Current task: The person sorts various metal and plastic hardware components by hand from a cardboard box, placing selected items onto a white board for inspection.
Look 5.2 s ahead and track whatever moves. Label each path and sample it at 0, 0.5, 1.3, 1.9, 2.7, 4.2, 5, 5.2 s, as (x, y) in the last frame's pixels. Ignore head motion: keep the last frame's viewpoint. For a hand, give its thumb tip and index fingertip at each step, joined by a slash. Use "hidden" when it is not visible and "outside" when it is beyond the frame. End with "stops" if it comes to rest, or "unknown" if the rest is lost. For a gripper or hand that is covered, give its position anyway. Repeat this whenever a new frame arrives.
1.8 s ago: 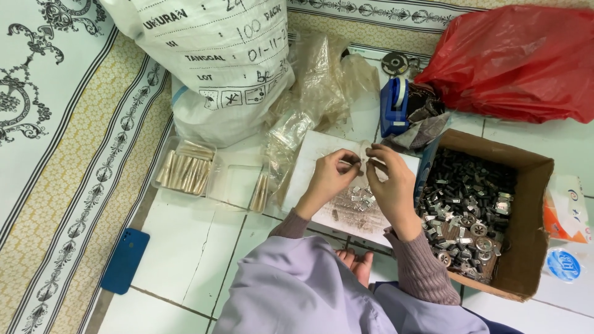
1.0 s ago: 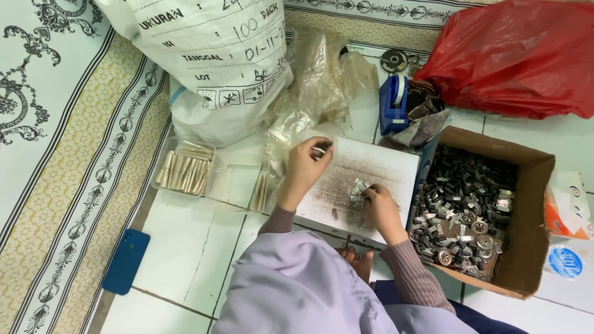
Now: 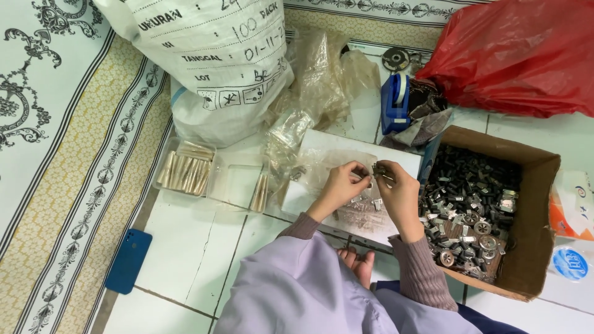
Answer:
small clear plastic bag: (329, 169) (306, 149) (340, 167) (340, 166) (298, 139) (342, 168) (336, 163) (347, 170)
bunch of small metal clips: (368, 199) (368, 199) (370, 195) (372, 201) (365, 186) (368, 202) (369, 199) (373, 201)
left hand: (369, 180)/(366, 173) (327, 153)/(325, 145) (367, 179)/(368, 172) (374, 181)/(373, 175) (306, 145)/(304, 138) (368, 174)/(366, 169) (358, 167)/(356, 161) (373, 183)/(372, 177)
right hand: (379, 175)/(379, 160) (391, 169)/(393, 158) (365, 199)/(366, 193) (390, 177)/(395, 169) (362, 190)/(362, 168) (385, 171)/(382, 165) (368, 204)/(365, 196) (372, 214)/(367, 202)

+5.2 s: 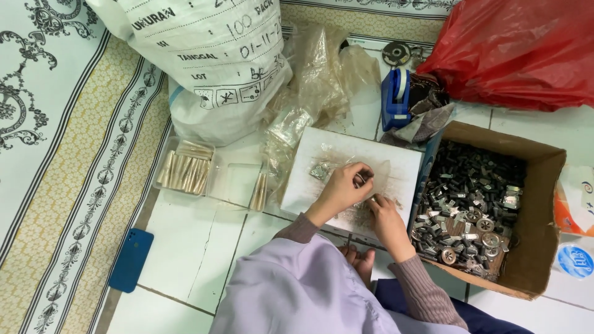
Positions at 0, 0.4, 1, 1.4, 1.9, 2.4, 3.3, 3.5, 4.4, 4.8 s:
small clear plastic bag: (345, 169) (344, 169) (345, 171) (344, 171) (306, 139) (352, 171) (353, 172) (352, 172) (383, 169) (379, 180)
bunch of small metal clips: (373, 200) (374, 202) (385, 183) (380, 180) hidden hidden hidden hidden hidden hidden
left hand: (372, 182)/(371, 176) (368, 182)/(367, 175) (370, 184)/(370, 177) (369, 181)/(368, 175) (316, 149)/(315, 143) (369, 178)/(367, 173) (367, 178)/(366, 171) (365, 174)/(364, 168) (365, 169)/(349, 137) (365, 173)/(365, 164)
right hand: (373, 213)/(368, 201) (372, 210)/(372, 203) (380, 183)/(385, 175) (379, 179)/(385, 173) (384, 213)/(374, 188) (380, 206)/(379, 194) (387, 171)/(398, 159) (373, 168)/(374, 164) (393, 168)/(370, 163) (405, 171)/(394, 162)

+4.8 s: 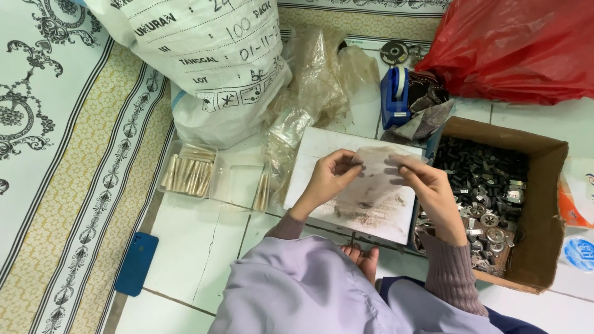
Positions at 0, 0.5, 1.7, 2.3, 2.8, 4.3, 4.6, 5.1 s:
left hand: (362, 169)/(362, 161) (350, 166)/(353, 161) (352, 167)/(357, 162) (357, 175)/(357, 167) (348, 168)/(355, 165) (357, 175)/(361, 162) (357, 177)/(359, 173) (364, 179)/(362, 174)
right hand: (401, 166)/(391, 158) (414, 183)/(389, 177) (397, 175)/(397, 169) (393, 179)/(387, 172) (392, 175)/(385, 169) (386, 179)/(383, 166) (385, 178)/(381, 170) (385, 178)/(381, 171)

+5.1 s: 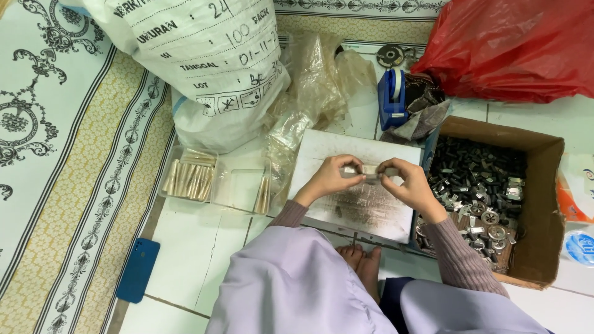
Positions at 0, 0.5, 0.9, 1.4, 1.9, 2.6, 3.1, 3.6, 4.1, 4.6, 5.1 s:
small clear plastic bag: (369, 176) (371, 170) (373, 162) (370, 161) (376, 159) (375, 165) (379, 162) (385, 158) (397, 158) (396, 163) (399, 165)
left hand: (363, 177)/(361, 172) (362, 168)/(359, 163) (367, 160)/(374, 154) (359, 149)/(369, 156) (362, 150)/(374, 159) (360, 155)/(366, 159) (372, 160)/(369, 150) (383, 176)/(378, 140) (387, 163)/(389, 153) (387, 170)/(389, 154) (382, 162)/(387, 157)
right hand: (383, 177)/(378, 169) (383, 164)/(378, 159) (389, 158)/(387, 151) (387, 162)/(379, 151) (393, 154)/(392, 147) (400, 156)/(388, 154) (392, 160)/(389, 152) (406, 163)/(400, 152) (410, 166)/(408, 146) (404, 166)/(401, 159) (401, 171)/(404, 149)

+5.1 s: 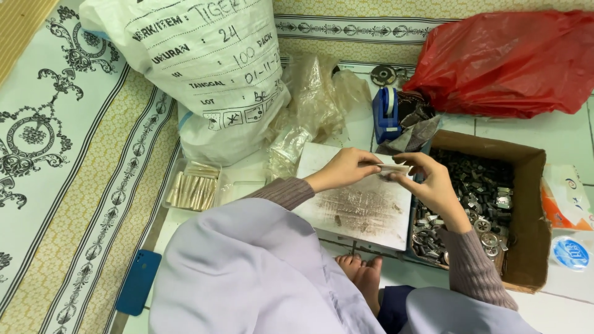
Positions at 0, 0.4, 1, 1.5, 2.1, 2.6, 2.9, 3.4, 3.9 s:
small clear plastic bag: (393, 172) (390, 172) (387, 175) (382, 176) (378, 178) (375, 180) (369, 183) (367, 178) (329, 167)
left hand: (377, 169)/(381, 165) (375, 173)/(380, 167) (377, 179)/(378, 171) (373, 177)/(373, 170) (368, 180)/(367, 171) (372, 187)/(370, 164) (375, 196)/(373, 175) (360, 174)/(360, 170) (325, 168)/(326, 166)
right hand: (394, 178)/(396, 157) (401, 174)/(399, 164) (400, 174)/(400, 167) (394, 176)/(394, 171) (392, 178)/(391, 174) (388, 176)/(386, 171) (379, 179)/(379, 175) (378, 169)/(377, 164) (398, 127)/(404, 126)

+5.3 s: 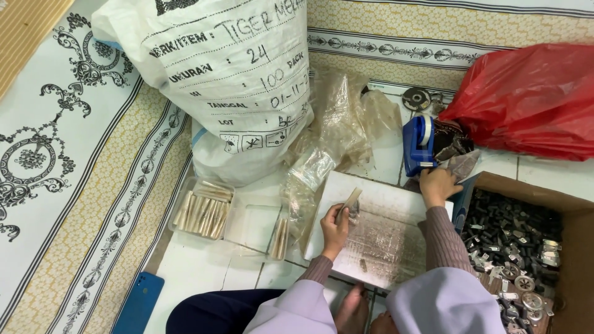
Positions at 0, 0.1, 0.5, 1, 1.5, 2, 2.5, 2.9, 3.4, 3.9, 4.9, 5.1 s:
small clear plastic bag: (351, 205) (351, 206) (352, 207) (357, 202) (373, 230) (375, 235) (383, 241) (386, 244) (368, 240) (306, 219) (255, 223) (262, 221)
left hand: (347, 209)/(348, 207) (347, 209)/(348, 207) (350, 209)/(351, 207) (353, 203)/(354, 202) (359, 231)/(365, 222) (364, 241)/(371, 229) (368, 244)/(373, 241) (369, 246)/(374, 244) (364, 258)/(361, 224) (307, 227)/(305, 218) (254, 228)/(252, 224) (261, 232)/(257, 225)
right hand: (428, 170)/(434, 175) (430, 170)/(434, 174) (435, 173)/(433, 177) (408, 215)/(408, 207) (375, 242)/(372, 235) (373, 239)/(376, 235) (376, 247)/(411, 212) (378, 261)/(387, 212) (371, 239)/(371, 233) (318, 234)/(316, 210) (266, 217)/(263, 214) (274, 214)/(270, 208)

